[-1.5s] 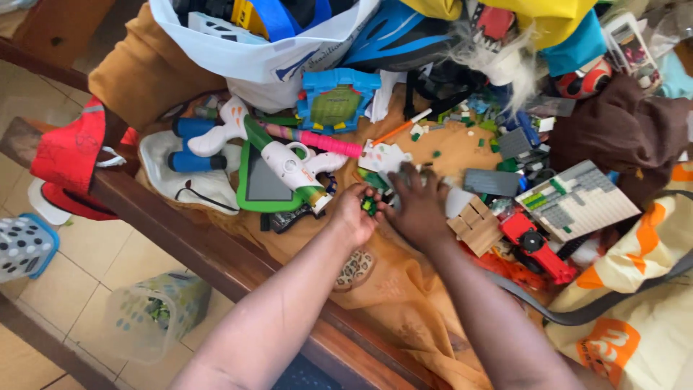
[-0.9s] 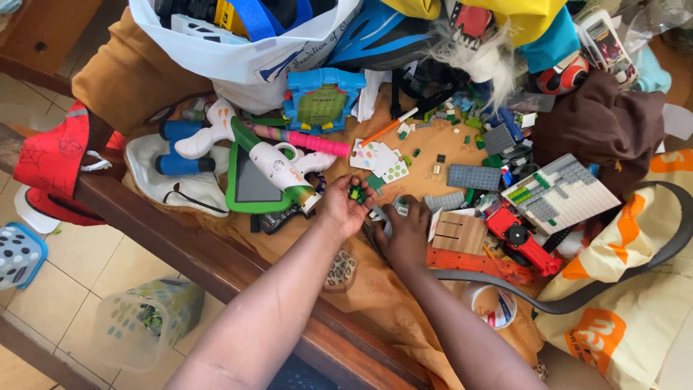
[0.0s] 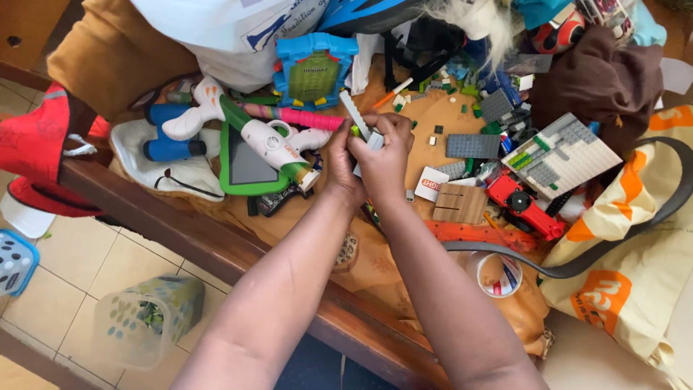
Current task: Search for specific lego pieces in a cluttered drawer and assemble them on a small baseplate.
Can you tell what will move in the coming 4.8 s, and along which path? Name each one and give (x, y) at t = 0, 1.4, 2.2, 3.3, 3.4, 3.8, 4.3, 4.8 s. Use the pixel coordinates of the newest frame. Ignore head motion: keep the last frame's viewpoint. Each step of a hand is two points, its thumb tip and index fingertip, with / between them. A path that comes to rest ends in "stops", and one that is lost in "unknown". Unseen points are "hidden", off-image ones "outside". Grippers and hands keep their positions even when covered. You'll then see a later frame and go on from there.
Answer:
first handful of green and gray lego pieces: (362, 132) (124, 315) (144, 325) hidden hidden hidden hidden hidden
left hand: (344, 122)/(369, 118) (124, 313)/(130, 305) (115, 340)/(135, 325) (270, 220)/(267, 199) (293, 229)/(288, 196) (343, 216)/(344, 168) (350, 208)/(359, 202) (371, 190)/(370, 186)
right hand: (353, 140)/(361, 124) (107, 320)/(108, 315) (146, 291)/(152, 292) (335, 186)/(329, 186) (363, 189)/(359, 185) (418, 217)/(424, 184) (428, 196)/(437, 180) (445, 191)/(446, 191)

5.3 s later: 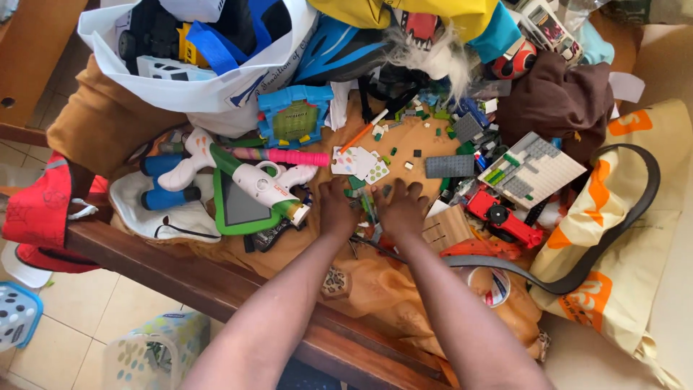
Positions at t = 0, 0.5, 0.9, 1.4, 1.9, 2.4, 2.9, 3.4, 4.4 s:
second handful of mixed lego pieces: (368, 203) (379, 199) (398, 191) (420, 187) (420, 189) (421, 181) (363, 186) (359, 181) (357, 174)
orange ruler: hidden hidden hidden (395, 196) (398, 168) (344, 146) stops
left hand: (360, 209)/(347, 182) (370, 182)/(376, 179) (356, 167)/(372, 168) (400, 179)/(394, 185) (397, 179)/(395, 172) (365, 161)/(359, 159) (361, 162)/(377, 166) (353, 166)/(372, 155) (350, 163)/(368, 155)
right hand: (375, 190)/(399, 181) (384, 178)/(383, 180) (416, 154)/(407, 154) (438, 158)/(420, 157) (444, 161)/(423, 157) (455, 158)/(442, 162) (345, 185)/(349, 175) (414, 142)/(424, 134) (401, 120)/(426, 89)

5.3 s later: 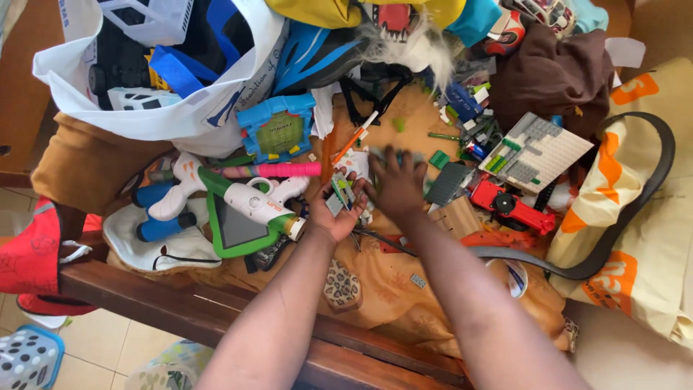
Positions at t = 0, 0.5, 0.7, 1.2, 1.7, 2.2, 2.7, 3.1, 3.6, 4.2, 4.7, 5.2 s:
second handful of mixed lego pieces: (341, 194) (344, 190) (350, 191) (355, 191) (352, 196) (351, 191) (353, 194) (356, 197) (354, 194) (351, 192) (328, 194) (322, 201)
small light blue toy car: hidden hidden hidden hidden (368, 201) (366, 198) (369, 198) (373, 203) (373, 199) (415, 182) (358, 166) (203, 47)
light gray square lego plate: hidden hidden hidden hidden hidden hidden hidden (414, 178) (412, 163) stops
left hand: (331, 180)/(344, 170) (332, 177)/(344, 161) (335, 173)/(351, 160) (343, 161)/(367, 155) (340, 171)/(356, 162) (335, 173)/(348, 159) (333, 173)/(349, 158) (333, 176)/(356, 161) (335, 173)/(358, 158) (333, 173)/(351, 159) (309, 172)/(328, 157) (307, 174)/(322, 166)
right hand: (362, 188)/(370, 156) (386, 183)/(395, 162) (385, 173)/(397, 158) (338, 196)/(347, 177) (427, 156)/(437, 145) (375, 218)/(390, 194) (410, 213)/(411, 197) (429, 184)/(432, 177) (371, 221)/(380, 192) (427, 168)/(411, 173) (362, 165)/(361, 158) (223, 79)/(216, 34)

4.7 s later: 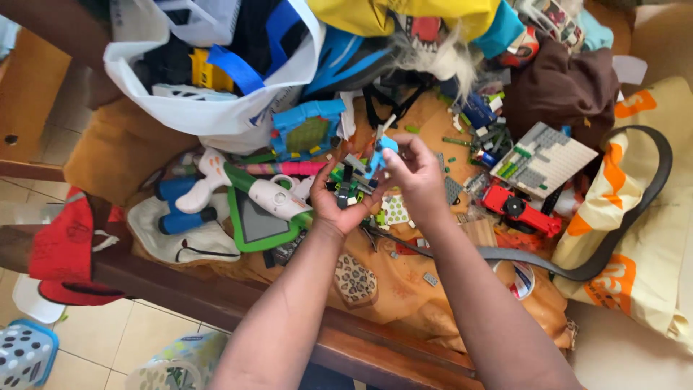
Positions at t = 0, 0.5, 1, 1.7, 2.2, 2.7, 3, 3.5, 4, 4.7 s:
second handful of mixed lego pieces: (351, 182) (341, 190) (363, 193) (371, 192) (370, 194) (369, 201) (370, 191) (371, 179) stops
small light blue toy car: (380, 156) (239, 29) (242, 21) (242, 21) (242, 21) (242, 21) (242, 21) (242, 21) (242, 21) hidden
dark gray rectangular lego plate: (450, 191) (450, 191) (442, 184) (406, 192) (417, 171) (392, 189) (376, 201) (377, 191) (369, 187) (378, 187)
left hand: (332, 160)/(351, 145) (329, 163)/(343, 155) (349, 169)/(365, 159) (351, 171)/(367, 162) (349, 173)/(363, 162) (358, 177)/(377, 172) (354, 167)/(373, 159) (349, 160)/(368, 148) (340, 158)/(357, 144) (346, 159)/(365, 145)
right hand: (388, 152)/(387, 146) (266, 57)/(264, 10) (428, 182)/(446, 163) (403, 212)/(398, 191) (408, 180)/(407, 166) (360, 205)/(364, 187) (431, 163)/(434, 156) (388, 175)/(399, 148) (400, 228)/(396, 208) (410, 139)/(410, 137)

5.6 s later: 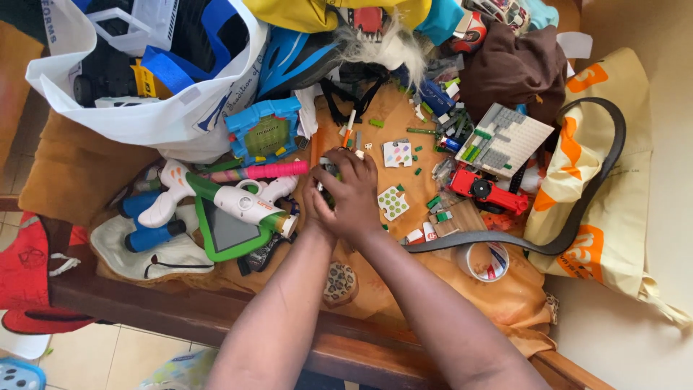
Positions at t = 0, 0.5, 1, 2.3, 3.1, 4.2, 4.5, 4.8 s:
second handful of mixed lego pieces: (329, 184) (319, 195) (215, 327) outside outside hidden hidden hidden
white puzzle card with green dots: (392, 203) (392, 203) (392, 203) (392, 203) (392, 203) (399, 166) (383, 153) (383, 169)
white puzzle card with multicolored spots: (397, 154) (397, 154) (397, 154) (397, 154) (397, 154) (397, 154) (397, 154) (416, 124)
plain white puzzle card: (364, 203) (364, 203) (364, 203) (364, 203) (364, 203) (348, 177) (363, 183) hidden
left hand: (315, 171)/(338, 159) (305, 176)/(328, 166) (217, 246)/(232, 214) outside outside (359, 174)/(353, 161) (358, 158)/(377, 151) (367, 162)/(376, 157)
right hand: (310, 195)/(315, 172) (304, 205)/(306, 185) (196, 334)/(192, 308) outside (92, 387)/outside (401, 168)/(403, 159) (391, 160)/(398, 154) (414, 167)/(409, 138)

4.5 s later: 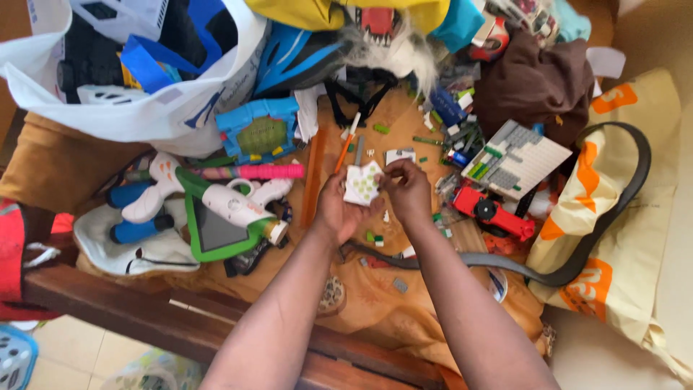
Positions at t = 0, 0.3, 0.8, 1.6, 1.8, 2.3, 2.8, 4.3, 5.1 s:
light gray square lego plate: hidden hidden (401, 157) (401, 157) (401, 157) (401, 157) (401, 157) (401, 157) (386, 165)
white puzzle card with green dots: (364, 182) (363, 200) (353, 192) hidden hidden hidden hidden hidden hidden
white puzzle card with multicolored spots: (400, 158) (397, 165) (363, 196) (364, 203) (373, 201) (341, 190) (335, 193) (326, 185) (322, 185)
left hand: (343, 175)/(364, 168) (353, 179)/(362, 174) (339, 167)/(362, 171) (356, 174)/(380, 188) (359, 167)/(388, 184) (347, 180)/(358, 181) (342, 182)/(349, 177) (330, 177)/(332, 168) (330, 181)/(329, 169)
right hand: (378, 178)/(386, 172) (401, 189)/(397, 159) (352, 209)/(359, 182) (365, 225)/(362, 181) (373, 224)/(365, 183) (422, 216)/(422, 211) (427, 208)/(437, 203) (356, 231)/(358, 221) (402, 142)/(406, 136)

